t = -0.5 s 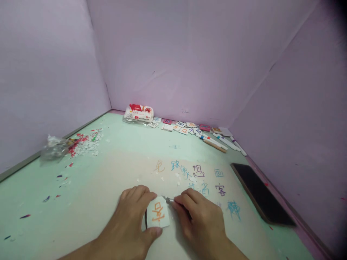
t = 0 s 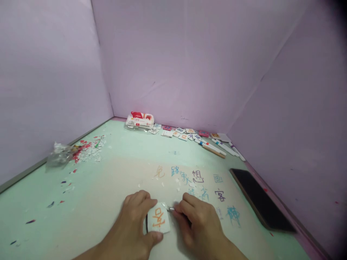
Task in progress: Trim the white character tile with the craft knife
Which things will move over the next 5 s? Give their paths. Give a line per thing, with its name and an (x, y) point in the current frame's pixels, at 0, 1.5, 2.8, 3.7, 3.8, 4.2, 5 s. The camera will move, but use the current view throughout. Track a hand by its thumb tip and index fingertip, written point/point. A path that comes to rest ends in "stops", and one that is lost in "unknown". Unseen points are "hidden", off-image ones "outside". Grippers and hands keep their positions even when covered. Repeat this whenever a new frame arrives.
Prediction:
silver craft knife: (183, 214) (183, 214) (184, 214) (186, 214) (186, 216) (187, 203) (186, 205)
left hand: (152, 231)/(159, 208) (156, 232)/(160, 213) (159, 232)/(159, 214) stops
right hand: (180, 209)/(181, 221) (181, 213)/(182, 223) (178, 209)/(177, 217) (177, 210)/(177, 219) (178, 212)/(177, 219) (181, 199)/(178, 203) (179, 200)/(176, 204)

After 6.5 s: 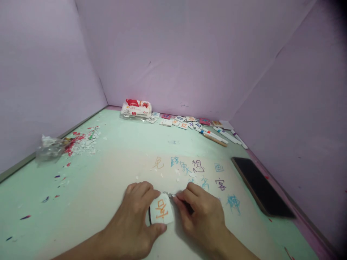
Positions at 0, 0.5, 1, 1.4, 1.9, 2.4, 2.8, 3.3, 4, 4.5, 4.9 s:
white tile with orange character: (162, 209) (161, 210) (160, 210) (159, 207) (154, 206) (157, 209) (157, 210) (157, 210) (156, 207) (153, 202) (151, 208)
silver craft knife: (186, 202) (187, 204) (191, 201) (194, 202) (209, 198) (197, 199) (195, 199) (199, 195) (203, 194) (197, 204) (195, 204)
left hand: (159, 220)/(162, 200) (160, 220)/(162, 200) (160, 220)/(163, 200) (153, 218)/(162, 188) (150, 218)/(160, 192) (151, 222)/(166, 199) (152, 223)/(166, 200) (153, 222)/(167, 200) (152, 221)/(165, 198) (150, 220)/(157, 189) (151, 222)/(155, 191)
right hand: (180, 197)/(179, 205) (180, 198)/(183, 208) (184, 197)/(180, 201) (194, 192)/(185, 188) (191, 200)/(188, 203) (184, 202)/(177, 209) (180, 203)/(176, 212) (186, 199)/(182, 207) (187, 194)/(183, 200) (193, 195)/(188, 195) (190, 201)/(184, 201)

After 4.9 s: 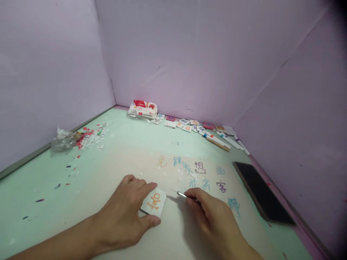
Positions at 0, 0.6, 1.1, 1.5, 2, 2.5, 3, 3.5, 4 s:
silver craft knife: (195, 201) (185, 202) (185, 201) (185, 205) (187, 215) (186, 212) (189, 206) (190, 202) (186, 208)
left hand: (153, 215)/(158, 187) (154, 219)/(162, 191) (152, 219)/(161, 191) (153, 218)/(161, 190) (152, 221)/(161, 191) (155, 224)/(160, 191) (153, 221)/(159, 190) (158, 227)/(160, 191) (150, 212)/(159, 188)
right hand: (191, 199)/(185, 199) (179, 194)/(178, 200) (177, 196)/(179, 205) (178, 198)/(182, 209) (178, 208)/(182, 217) (180, 207)/(183, 216) (181, 202)/(182, 210) (183, 198)/(183, 206) (179, 202)/(179, 210)

